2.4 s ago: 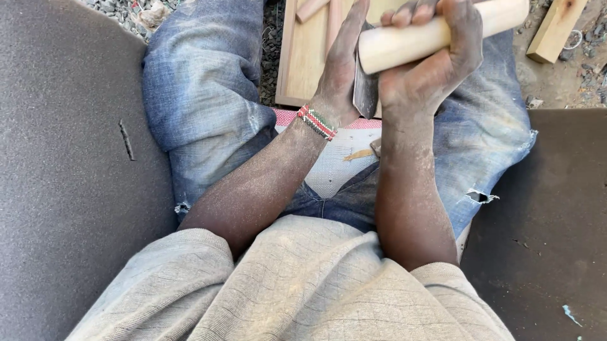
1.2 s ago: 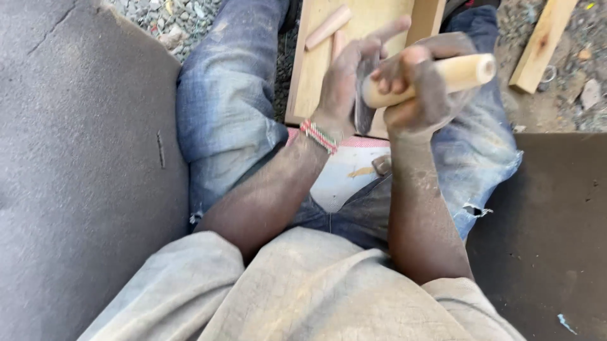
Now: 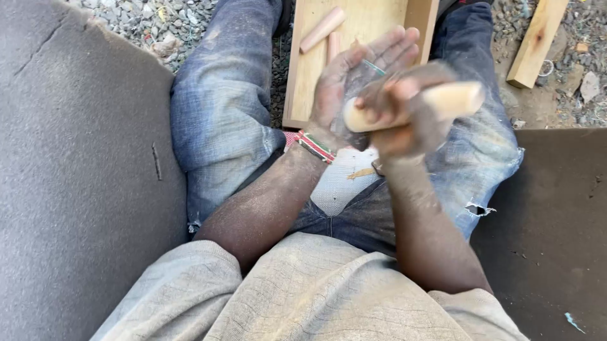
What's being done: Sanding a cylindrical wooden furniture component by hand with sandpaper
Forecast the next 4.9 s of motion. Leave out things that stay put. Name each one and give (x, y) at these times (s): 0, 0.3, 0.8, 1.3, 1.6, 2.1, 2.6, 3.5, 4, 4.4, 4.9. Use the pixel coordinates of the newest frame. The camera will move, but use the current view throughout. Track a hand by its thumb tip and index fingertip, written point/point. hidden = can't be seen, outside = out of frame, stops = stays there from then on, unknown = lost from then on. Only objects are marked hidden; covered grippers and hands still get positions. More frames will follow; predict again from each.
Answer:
pale tapered wooden cylinder: (410, 107) (409, 116) (445, 70) (424, 85) (448, 67) (421, 105) (424, 81) (419, 89) (417, 88) (383, 134) (402, 130)
dark folded sandpaper piece: (360, 102) (361, 94) (376, 105) (363, 112) (380, 104) (361, 98) (373, 102) (361, 103) (361, 102) (360, 81) (384, 73)
left hand: (362, 52)/(397, 31) (358, 42)/(398, 12) (374, 48)/(411, 19) (368, 49)/(402, 24) (380, 46)/(416, 19) (358, 44)/(391, 13) (368, 57)/(399, 27) (369, 55)/(407, 25) (362, 55)/(398, 26) (356, 32)/outside (390, 77)/(366, 75)
right hand: (409, 95)/(404, 85) (421, 99)/(403, 101) (460, 52)/(434, 48) (431, 62)/(419, 64) (452, 46)/(452, 43) (414, 92)/(417, 95) (416, 61)/(418, 57) (397, 73)/(402, 72) (392, 75)/(401, 74) (392, 103)/(381, 102) (386, 113)/(397, 102)

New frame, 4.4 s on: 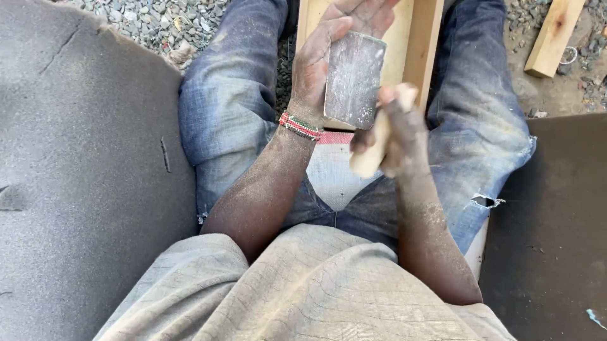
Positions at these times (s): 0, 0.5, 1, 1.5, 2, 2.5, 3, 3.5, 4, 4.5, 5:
pale tapered wooden cylinder: (382, 131) (402, 127) (381, 118) (441, 112) (439, 113) (439, 111) (410, 118) (449, 66) (419, 95) (409, 111) (437, 84)
dark folded sandpaper piece: (355, 81) (381, 72) (369, 65) (376, 116) (395, 131) (376, 120) (369, 105) (381, 116) (360, 116) (360, 107) (368, 107)
left hand: (348, 33)/outside (386, 75)/(365, 75) (385, 61)/(356, 19) (414, 106)/(410, 91) (417, 110)/(413, 102) (382, 82)/(401, 55) (361, 61)/(392, 48) (370, 69)/(394, 69) (358, 71)/(385, 67) (356, 61)/(386, 55) (366, 59)/(393, 44)
right hand: (389, 100)/(379, 100) (385, 110)/(396, 99) (367, 108)/(373, 114) (502, 98)/(467, 90) (494, 103)/(458, 105) (460, 94)/(450, 95) (428, 100)/(418, 94) (449, 53)/(442, 51) (415, 86)/(413, 74) (419, 88)/(420, 83) (431, 71)/(427, 73)

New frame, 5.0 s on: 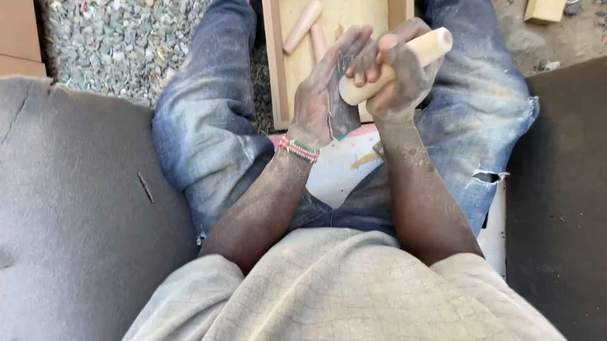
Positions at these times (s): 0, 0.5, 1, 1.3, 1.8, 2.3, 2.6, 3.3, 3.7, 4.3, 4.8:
pale tapered wooden cylinder: (395, 65) (374, 106) (386, 80) (397, 69) (404, 56) (383, 94) (377, 92) (399, 54) (401, 60) (405, 57) (384, 78)
dark folded sandpaper piece: (343, 99) (344, 106) (348, 102) (351, 102) (356, 102) (344, 108) (340, 108) (348, 107) (343, 109) (345, 105) (341, 103)
left hand: (329, 51)/(353, 29) (335, 64)/(356, 46) (340, 62)/(360, 39) (331, 54)/(364, 38) (333, 58)/(361, 45) (326, 54)/(352, 43) (322, 56)/(350, 43) (329, 57)/(356, 40) (327, 56)/(354, 35) (328, 55)/(352, 27) (322, 53)/(348, 39)
right hand: (383, 54)/(383, 56) (365, 85)/(368, 86) (375, 79)/(365, 73) (388, 54)/(393, 55) (411, 58)/(392, 63) (383, 88)/(378, 78) (375, 74)/(373, 79) (397, 47)/(393, 47) (397, 47)/(396, 49) (423, 36)/(411, 49) (403, 56)/(394, 61)

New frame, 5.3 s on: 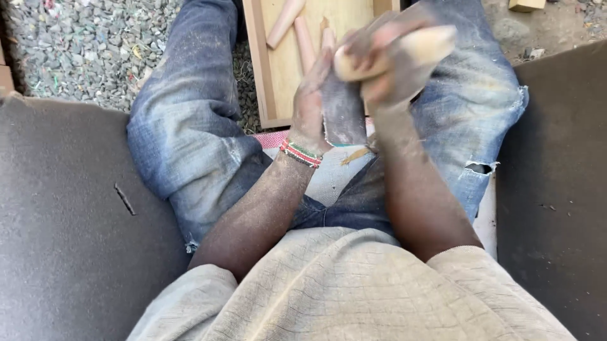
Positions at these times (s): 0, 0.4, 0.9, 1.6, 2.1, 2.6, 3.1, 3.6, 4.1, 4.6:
pale tapered wooden cylinder: (395, 54) (357, 125) (399, 63) (363, 99) (390, 65) (420, 59) (359, 64) (335, 91) (332, 86) (325, 96)
dark folded sandpaper piece: (343, 107) (329, 106) (343, 106) (328, 111) (347, 113) (345, 102) (299, 76) (305, 85) (310, 66) (311, 61)
left hand: (328, 123)/(336, 44) (311, 59)/(338, 40) (328, 52)/(353, 32) (336, 67)/(356, 45) (343, 73)/(358, 58) (331, 54)/(357, 35) (302, 40)/(308, 11) (304, 40)/(321, 11) (284, 30)/(328, 24) (346, 61)/(341, 63)
right hand: (390, 48)/(388, 44) (347, 117)/(351, 95) (390, 46)/(393, 54) (376, 68)/(364, 59) (379, 54)/(368, 63) (447, 34)/(422, 40) (420, 78)/(373, 50) (325, 119)/(336, 84) (330, 113)/(339, 81) (307, 118)/(329, 80)

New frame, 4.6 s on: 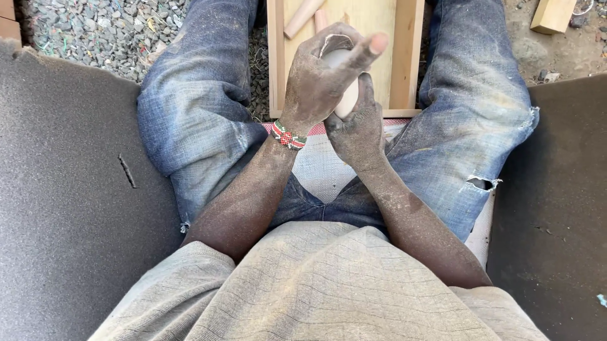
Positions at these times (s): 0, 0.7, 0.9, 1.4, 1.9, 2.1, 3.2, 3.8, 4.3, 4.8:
pale tapered wooden cylinder: (343, 87) (344, 125) (349, 136) (351, 95) (355, 117) (347, 107) (353, 90) (360, 106) (361, 83) (344, 102)
dark folded sandpaper piece: (336, 47) (348, 92) (353, 94) (340, 63) (349, 81) (345, 66) (340, 42) (359, 40) (354, 33) (344, 57)
left hand: (372, 50)/(365, 53) (357, 70)/(362, 117) (356, 58)/(367, 121) (353, 43)/(363, 85) (377, 70)/(369, 101) (350, 41)/(363, 60) (370, 49)/(371, 52) (385, 57)/(386, 40) (369, 39)/(364, 29) (350, 42)/(370, 71)
right hand: (323, 108)/(348, 71) (347, 160)/(336, 159) (354, 158)/(328, 164) (330, 114)/(343, 90) (356, 143)/(349, 139) (341, 139)/(336, 130) (344, 103)/(343, 115) (366, 98)/(342, 122) (342, 98)/(362, 83) (349, 102)/(334, 127)

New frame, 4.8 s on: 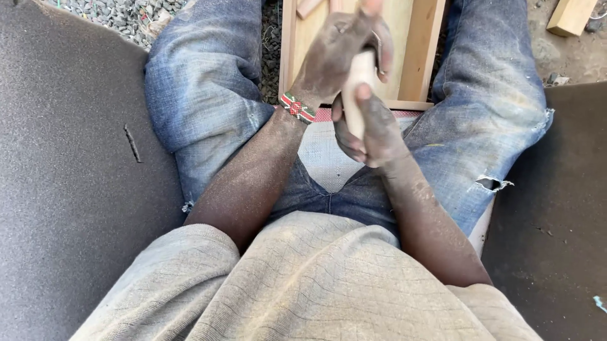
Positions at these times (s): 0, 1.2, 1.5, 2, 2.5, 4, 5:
pale tapered wooden cylinder: (358, 92) (368, 102) (390, 95) (386, 78) (385, 77) (461, 38) (467, 43)
dark folded sandpaper piece: (366, 43) (370, 43) (368, 18) (363, 36) (364, 31) (371, 91) (378, 98)
left hand: (377, 27)/(390, 61) (363, 43)/(371, 10) (399, 40)/(399, 9) (396, 60)/(401, 33) (392, 37)/(399, 30) (384, 50)/(390, 20) (396, 70)/(392, 44)
right hand: (364, 92)/(345, 117) (387, 96)/(348, 132) (383, 105)/(360, 113) (362, 98)/(369, 84) (357, 96)/(370, 78) (449, 14)/(459, 13) (445, 29)/(451, 28)

